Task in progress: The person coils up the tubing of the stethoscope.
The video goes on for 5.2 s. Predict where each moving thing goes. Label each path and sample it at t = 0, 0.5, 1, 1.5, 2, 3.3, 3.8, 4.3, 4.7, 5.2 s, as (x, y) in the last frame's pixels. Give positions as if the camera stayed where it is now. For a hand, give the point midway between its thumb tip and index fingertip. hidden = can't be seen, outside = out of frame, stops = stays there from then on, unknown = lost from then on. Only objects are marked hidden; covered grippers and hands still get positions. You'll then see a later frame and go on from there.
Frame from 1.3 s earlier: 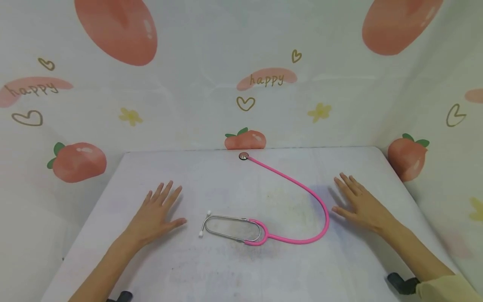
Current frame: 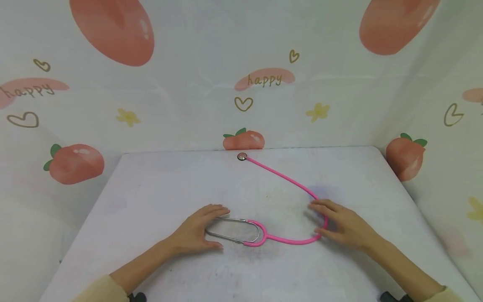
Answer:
pink stethoscope: (266, 236) (266, 236) (266, 236) (266, 236) (265, 223) (268, 212) (271, 210) (278, 210) (279, 205) (272, 201)
left hand: (223, 232) (231, 232) (232, 232) (231, 232) (228, 223) (227, 211) (230, 209) (236, 207) (240, 204) (244, 203)
right hand: (311, 222) (307, 232) (303, 242) (304, 244) (305, 229) (300, 188) (291, 177) (278, 173) (268, 173) (259, 177)

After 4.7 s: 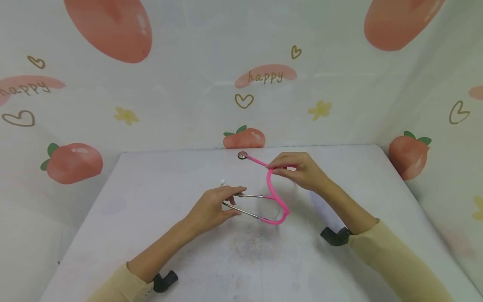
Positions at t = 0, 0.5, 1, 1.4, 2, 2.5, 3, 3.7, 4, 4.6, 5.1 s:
pink stethoscope: (281, 205) (273, 201) (272, 203) (271, 204) (263, 195) (254, 185) (257, 184) (251, 176) (249, 175) (247, 177) (247, 182)
left hand: (241, 204) (245, 203) (250, 201) (250, 203) (242, 195) (231, 188) (233, 188) (229, 182) (229, 183) (227, 181) (229, 184)
right hand: (270, 172) (260, 176) (254, 183) (254, 184) (270, 170) (278, 168) (281, 170) (280, 183) (280, 190) (274, 202) (271, 204)

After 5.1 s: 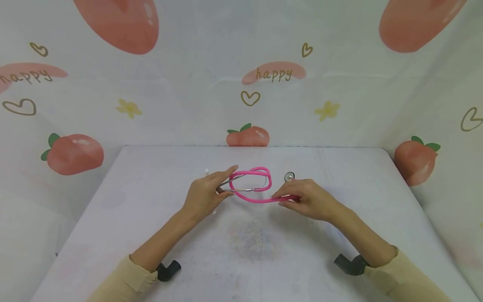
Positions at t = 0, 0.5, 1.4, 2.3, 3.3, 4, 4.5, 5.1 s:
pink stethoscope: (251, 182) (251, 188) (252, 193) (253, 195) (252, 191) (253, 190) (249, 185) (248, 180)
left hand: (233, 183) (236, 190) (239, 195) (243, 200) (244, 193) (246, 194) (242, 189) (239, 183)
right hand: (275, 205) (270, 203) (264, 182) (254, 162) (251, 167) (256, 174) (269, 178) (278, 183)

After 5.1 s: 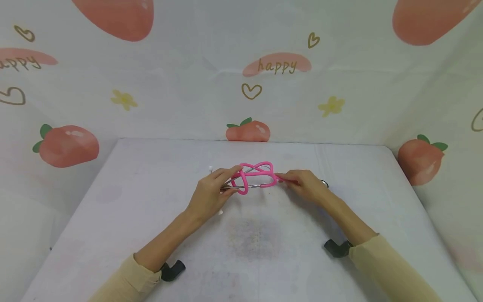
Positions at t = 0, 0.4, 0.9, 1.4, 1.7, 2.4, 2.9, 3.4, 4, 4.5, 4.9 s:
pink stethoscope: (248, 177) (243, 172) (242, 173) (243, 176) (244, 178) (245, 180) (247, 184) (250, 189) (253, 193) stops
left hand: (238, 181) (234, 176) (233, 175) (235, 178) (236, 180) (236, 181) (239, 185) (242, 190) (244, 194) stops
right hand: (279, 181) (280, 188) (274, 198) (273, 202) (272, 204) (271, 196) (269, 190) (266, 183) (264, 176) (260, 170) (260, 171)

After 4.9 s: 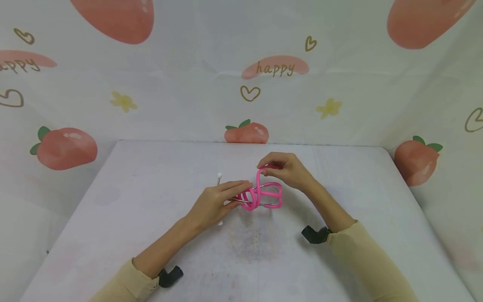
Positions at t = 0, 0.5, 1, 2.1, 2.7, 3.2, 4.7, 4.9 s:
pink stethoscope: (255, 195) (256, 195) (256, 192) (249, 182) (247, 180) (244, 172) (246, 176) (247, 176)
left hand: (243, 198) (244, 197) (243, 194) (238, 185) (237, 183) (233, 176) (236, 181) (236, 180)
right hand: (259, 172) (258, 175) (261, 175) (267, 183) (263, 191) (264, 187) (267, 192) (269, 184)

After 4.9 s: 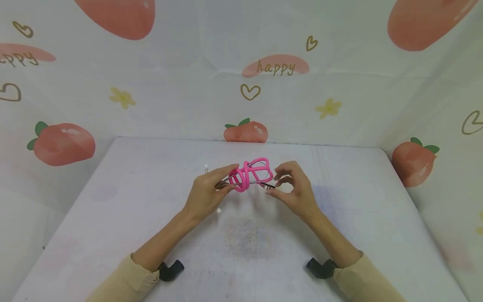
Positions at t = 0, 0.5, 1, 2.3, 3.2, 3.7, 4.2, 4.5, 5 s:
pink stethoscope: (246, 174) (250, 180) (250, 180) (252, 183) (253, 182) (251, 182) (253, 183) (256, 181) (261, 176)
left hand: (235, 179) (238, 183) (242, 186) (244, 188) (244, 187) (242, 187) (243, 186) (242, 186) (235, 176)
right hand: (268, 183) (264, 178) (265, 178) (264, 175) (268, 174) (267, 180) (269, 184) (273, 182) (279, 175)

